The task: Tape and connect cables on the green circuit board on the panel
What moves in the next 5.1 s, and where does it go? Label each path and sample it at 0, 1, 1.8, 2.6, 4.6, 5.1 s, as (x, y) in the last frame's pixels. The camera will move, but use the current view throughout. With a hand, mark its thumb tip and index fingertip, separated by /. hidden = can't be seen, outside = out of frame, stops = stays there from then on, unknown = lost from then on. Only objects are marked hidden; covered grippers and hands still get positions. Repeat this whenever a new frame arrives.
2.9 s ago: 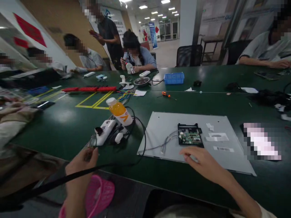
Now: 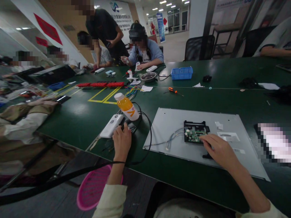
left hand: (131, 131)/(127, 123) (125, 128)/(123, 120) (124, 127)/(118, 120) (124, 123)/(121, 121) unknown
right hand: (205, 143)/(199, 139) (204, 144)/(199, 140) (206, 144)/(201, 139) (206, 139)/(200, 135) stops

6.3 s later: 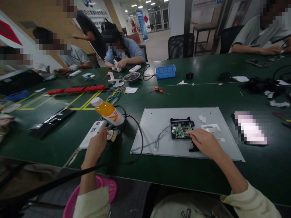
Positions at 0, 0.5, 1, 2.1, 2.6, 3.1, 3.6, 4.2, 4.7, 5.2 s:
apple-shaped mirror: (112, 136) (111, 136) (108, 136) (108, 136) (105, 136) stops
small white tape piece: (201, 117) (201, 117) (201, 117) (201, 117) (201, 117) (201, 117) (201, 117) (199, 115) (198, 114) (185, 116)
left hand: (108, 131)/(108, 128) (107, 129)/(106, 129) (109, 133)/(104, 133) (115, 133)/(104, 128) (105, 134)/(92, 128) (169, 170)/(175, 164) (185, 122)/(179, 113) (185, 122)/(180, 115) (178, 117)/(175, 109) (183, 123)/(186, 115)
right hand: (193, 136)/(187, 134) (193, 135)/(187, 133) (193, 135)/(187, 132) (200, 129)/(195, 125) (208, 124)/(205, 116) (205, 119)/(202, 118) (204, 121)/(200, 118) (202, 122)/(197, 116) (201, 117)/(199, 116) (190, 122)/(186, 121)

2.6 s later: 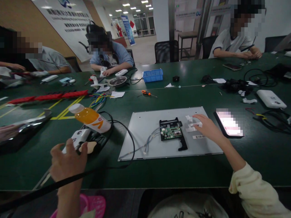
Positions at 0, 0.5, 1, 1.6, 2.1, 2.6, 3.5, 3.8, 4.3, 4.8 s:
small white tape piece: (188, 117) (188, 117) (188, 117) (185, 116) (184, 115) (172, 118) (171, 122) (171, 124) (160, 121) (158, 124)
left hand: (87, 144)/(71, 140) (157, 174)/(163, 166) (173, 124)/(167, 116) (173, 124)/(169, 117) (166, 119)/(163, 112) (171, 125)/(173, 117) (170, 124)/(172, 124) (167, 119)/(170, 119) (160, 120)/(160, 119) (158, 122)/(159, 123)
right hand: (195, 124)/(191, 117) (191, 120)/(189, 119) (191, 122)/(187, 119) (189, 123)/(185, 117) (188, 118)/(186, 118) (178, 123)/(174, 123) (176, 125)/(174, 124) (177, 126)/(173, 126) (180, 124)/(176, 123) (185, 121)/(180, 120)

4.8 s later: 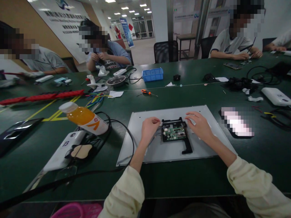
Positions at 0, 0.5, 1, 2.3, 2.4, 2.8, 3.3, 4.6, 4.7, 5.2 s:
small white tape piece: (194, 117) (194, 117) (194, 117) (194, 117) (194, 117) (195, 119) (195, 117) (190, 118) (190, 118) (185, 117)
right hand: (189, 120)/(184, 120) (190, 120)/(186, 120) (194, 118)/(190, 117) (196, 120)/(194, 119) (196, 119)/(194, 120) (196, 121)/(194, 119) (197, 119)/(195, 119) (194, 119)/(191, 118) (194, 119)/(191, 118) (188, 117)/(185, 116)

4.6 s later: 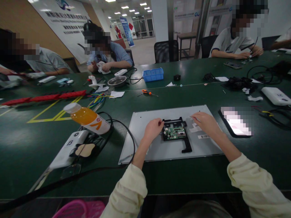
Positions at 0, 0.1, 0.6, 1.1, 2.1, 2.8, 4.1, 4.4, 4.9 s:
small white tape piece: (190, 118) (190, 118) (184, 116) (176, 118) stops
long white tape strip: (195, 130) (195, 130) (195, 130) hidden hidden (196, 128) (191, 138) stops
left hand: (163, 122)/(162, 127) (163, 122)/(162, 127) (159, 119)/(160, 124) (183, 133)/(179, 126) (183, 134)/(178, 126) (183, 134)/(178, 125) (187, 144)/(191, 142) (186, 145)/(188, 144) (183, 145)/(190, 141)
right hand: (194, 118)/(191, 117) (194, 118)/(191, 117) (188, 117)/(185, 116) (180, 120)/(178, 121) (179, 120)/(176, 120) (202, 124)/(199, 120) (193, 138)/(192, 136) (192, 136)/(190, 137) (192, 137)/(189, 138)

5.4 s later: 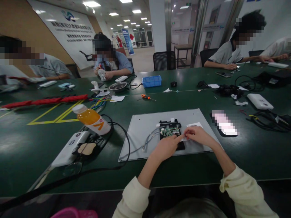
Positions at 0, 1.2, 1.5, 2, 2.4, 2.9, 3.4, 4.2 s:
small white tape piece: (172, 120) (172, 120) (172, 120) (171, 118) (171, 118) (183, 117) stops
long white tape strip: (185, 139) (183, 137) (183, 137) (183, 137) (183, 137) (183, 137) (180, 137) (191, 126)
left hand: (177, 144)/(184, 136) (164, 152)/(157, 128) (163, 136)/(156, 120) (155, 121)/(157, 117) (156, 122)/(158, 119) (158, 123)/(158, 122) (156, 121)/(156, 122) (153, 120)/(153, 114)
right hand: (187, 136)/(184, 136) (189, 131)/(185, 124) (185, 124)/(182, 119) (173, 121)/(170, 119) (174, 119)/(171, 120) (188, 119)/(182, 117) (181, 139)/(180, 134) (193, 127)/(191, 120)

